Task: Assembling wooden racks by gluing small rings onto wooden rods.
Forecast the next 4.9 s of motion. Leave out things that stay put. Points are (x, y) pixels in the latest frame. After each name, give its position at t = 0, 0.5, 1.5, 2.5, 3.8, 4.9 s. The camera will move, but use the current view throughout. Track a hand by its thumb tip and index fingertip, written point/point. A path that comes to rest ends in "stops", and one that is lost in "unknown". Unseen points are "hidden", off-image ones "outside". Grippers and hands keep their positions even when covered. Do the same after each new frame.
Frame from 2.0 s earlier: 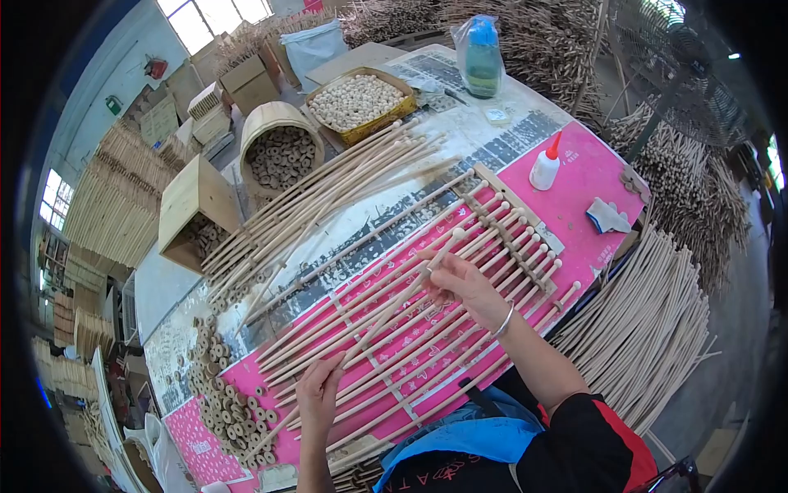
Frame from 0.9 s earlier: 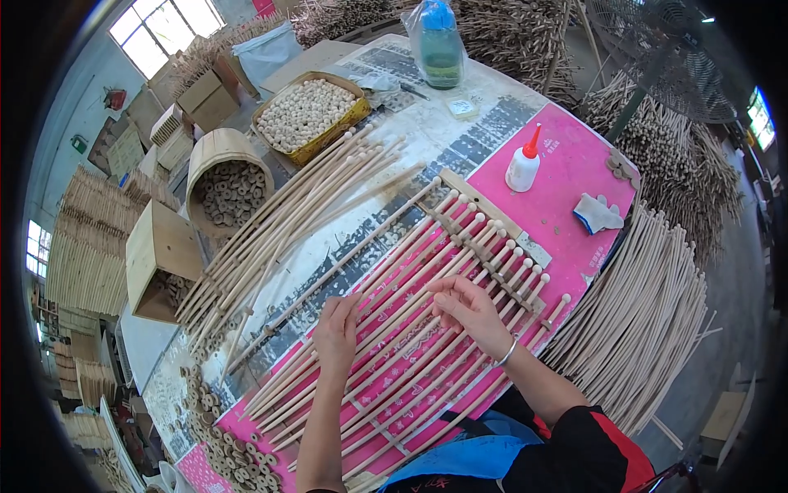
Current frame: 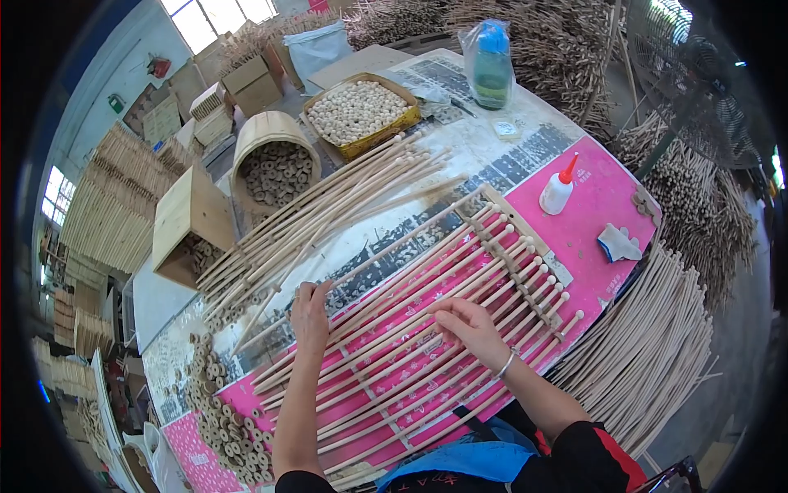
wooden rod with ball tip: (361, 266) (351, 333) (367, 357) (372, 347) (411, 328) hidden
wooden rod with ball tip: (376, 293) (376, 293) (376, 293) (376, 293) (367, 279) (358, 277)
left hand: (321, 299)/(327, 283) (300, 387)/(290, 359) (329, 406)/(312, 378) (326, 394)/(329, 380) (358, 284)/(362, 274) (386, 294)/(372, 272)
right hand: (439, 315)/(428, 308) (424, 286)/(416, 291) (385, 341)/(374, 331) (446, 286)/(442, 294) (509, 278)/(498, 281) (562, 183)/(571, 169)

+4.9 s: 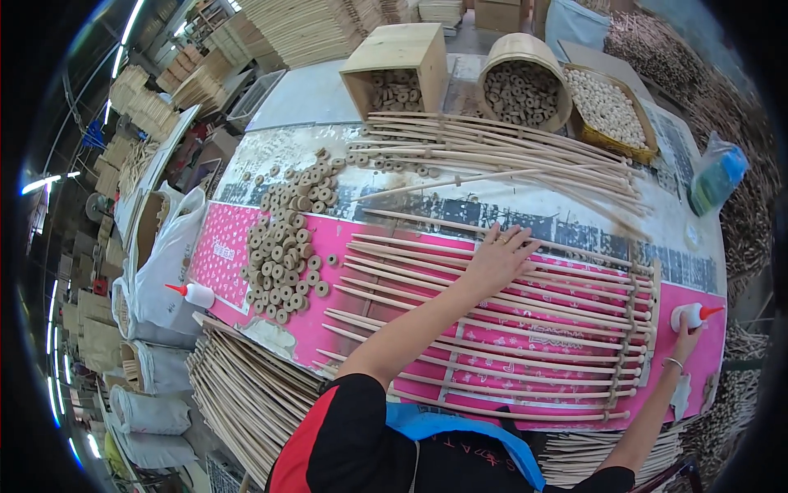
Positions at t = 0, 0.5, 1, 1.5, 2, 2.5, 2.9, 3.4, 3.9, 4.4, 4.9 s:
white glue bottle with red nozzle: (691, 317) (700, 314) (682, 325) (678, 331) (678, 328) (679, 322) (672, 303) (496, 222) (438, 217) stops
wooden rod with ball tip: (511, 259) (511, 259) (511, 260) (517, 241) (514, 241) (518, 241) (518, 241) hidden hidden hidden hidden
left hand: (532, 265)/(537, 239) (543, 279)/(551, 247) (510, 273)/(516, 265) (518, 240)/(520, 236) (517, 240)/(519, 235) (524, 239)/(536, 214) (533, 261)/(541, 228) (536, 266)/(535, 235) (536, 253)/(536, 228) stops
right hand: (685, 313)/(697, 310) (698, 312)/(704, 308) (679, 325)/(687, 318) (674, 329)/(681, 324) (674, 327)/(681, 321) (674, 321)/(682, 315) (669, 304)/(675, 292) (504, 245)/(510, 203) (450, 232)/(446, 203) stops

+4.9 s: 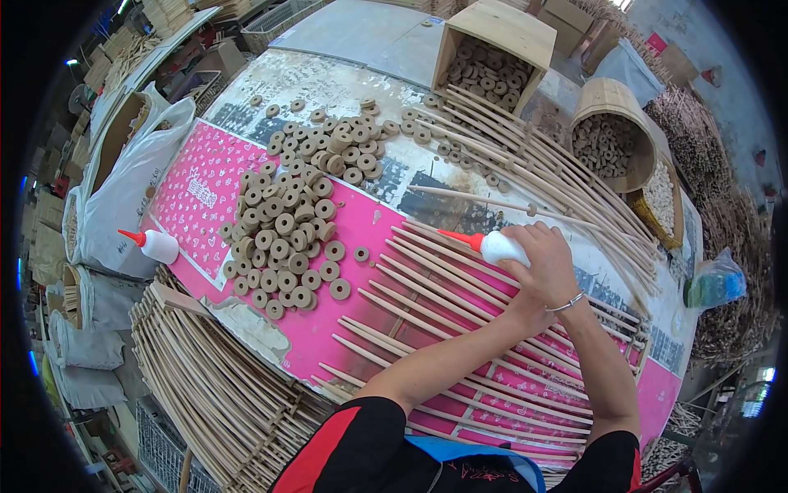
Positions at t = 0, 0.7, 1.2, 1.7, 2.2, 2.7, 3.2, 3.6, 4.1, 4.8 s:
white glue bottle with red nozzle: (497, 248) (496, 253) (491, 261) (489, 268) (493, 272) (491, 277) (481, 290) (478, 295) (473, 305) (466, 311)
right hand: (504, 265)/(507, 236) (503, 273)/(506, 241) (500, 280)/(503, 248) (497, 287)/(500, 256) (498, 292)/(502, 260) (497, 298)/(499, 264) (491, 308)/(491, 275) (487, 316)/(486, 281) (484, 323)/(479, 290) (485, 327)/(472, 295)

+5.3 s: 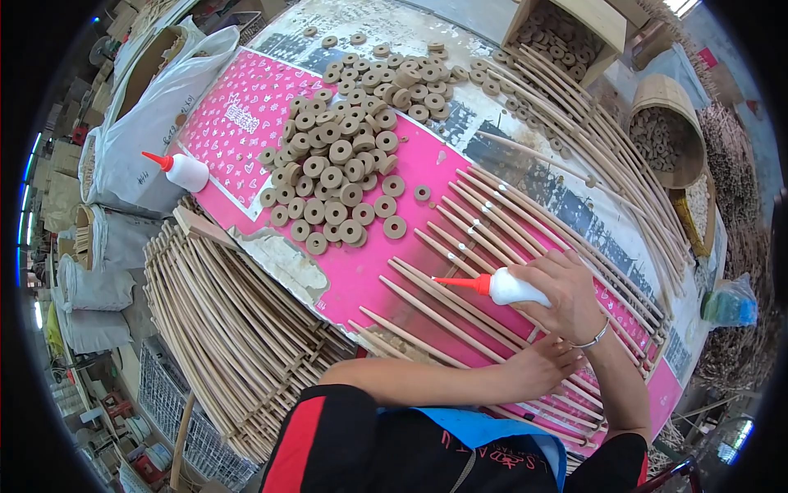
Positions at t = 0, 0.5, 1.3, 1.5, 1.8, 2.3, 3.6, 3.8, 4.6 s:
white glue bottle with red nozzle: (507, 287) (502, 297) (483, 317) (478, 317) (474, 327) (456, 336) (656, 404) (642, 415) (660, 412)
left hand: (558, 392)/(581, 359) (512, 396)/(539, 362) (514, 394)/(536, 363) (514, 395)/(536, 365) (512, 396)/(530, 367) (510, 394)/(512, 378) (483, 382)/(516, 352) (494, 382)/(527, 354) (515, 161)/(536, 146)
right hand: (521, 303)/(517, 270) (516, 312)/(516, 281) (502, 333)/(502, 298) (497, 333)/(497, 299) (497, 343)/(492, 309) (484, 353)/(473, 322) (644, 391)/(653, 393) (639, 410)/(645, 417) (616, 288)/(622, 276)

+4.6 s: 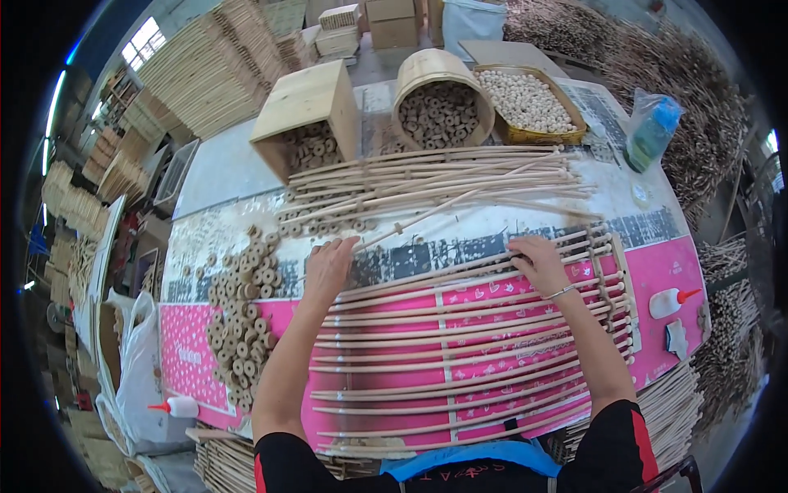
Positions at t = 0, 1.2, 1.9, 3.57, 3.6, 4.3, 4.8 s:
white glue bottle with red nozzle: (667, 302) (667, 302) (667, 302) (667, 302) (667, 302) (674, 291) (396, 267)
wooden rod with ball tip: (458, 267) (449, 258) (445, 251) (442, 260) (434, 260) (458, 255) (402, 257)
small brown ring: hidden (276, 261) (303, 259) hidden hidden hidden (314, 264)
left hand: (351, 260)/(353, 237) (282, 288)/(281, 270) (294, 262)/(303, 253) (298, 262)/(310, 253) (281, 270)/(293, 261) (296, 262)/(305, 254) (301, 263)/(313, 254)
right hand: (517, 261)/(512, 247) (529, 248)/(528, 245) (528, 243)/(526, 241) (529, 255)/(529, 247) (517, 255)/(516, 246) (653, 289)/(665, 282) (428, 281)/(421, 245)

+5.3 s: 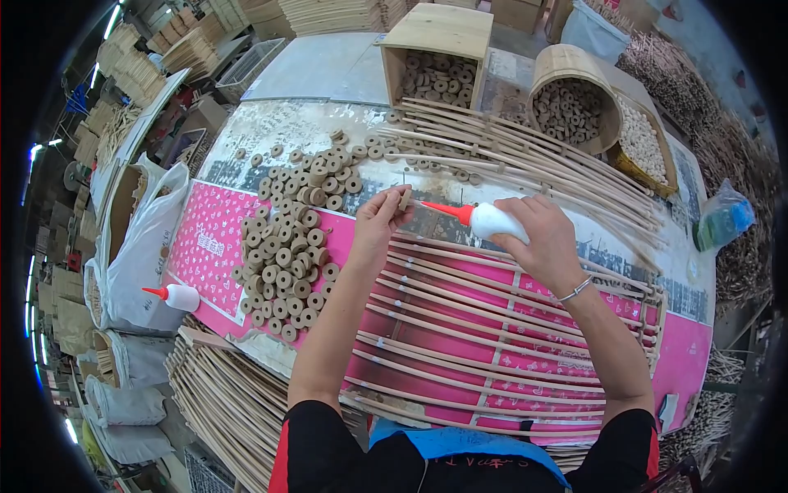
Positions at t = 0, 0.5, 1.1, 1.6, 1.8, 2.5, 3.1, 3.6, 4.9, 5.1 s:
white glue bottle with red nozzle: (490, 221) (485, 223) (615, 275) (677, 365) (683, 358) stops
wooden rod with ball tip: (465, 219) (462, 224) (538, 248) (549, 248) (549, 247) (556, 238) (552, 225) (559, 237) (549, 225) (549, 225)
small brown ring: (405, 200) (402, 202) (386, 210) (394, 206) (398, 199) (408, 199) (398, 193) (422, 194) (447, 193) (447, 193)
left hand: (394, 192)/(407, 188) (391, 195)/(405, 191) (362, 196)/(374, 189) (380, 189)/(390, 182) (374, 191)/(385, 186) (393, 191)/(401, 185) (382, 185)/(385, 176) (402, 189)/(400, 178) (397, 166)/(402, 153) (348, 162)/(352, 147)
right hand: (497, 241)/(501, 209) (492, 242)/(497, 213) (596, 291)/(613, 263) (676, 378)/(687, 382) (664, 341)/(676, 332) (593, 260)/(596, 252) (568, 237)/(572, 235) (569, 250)/(571, 248) (590, 264)/(593, 256) (590, 289)/(591, 278)

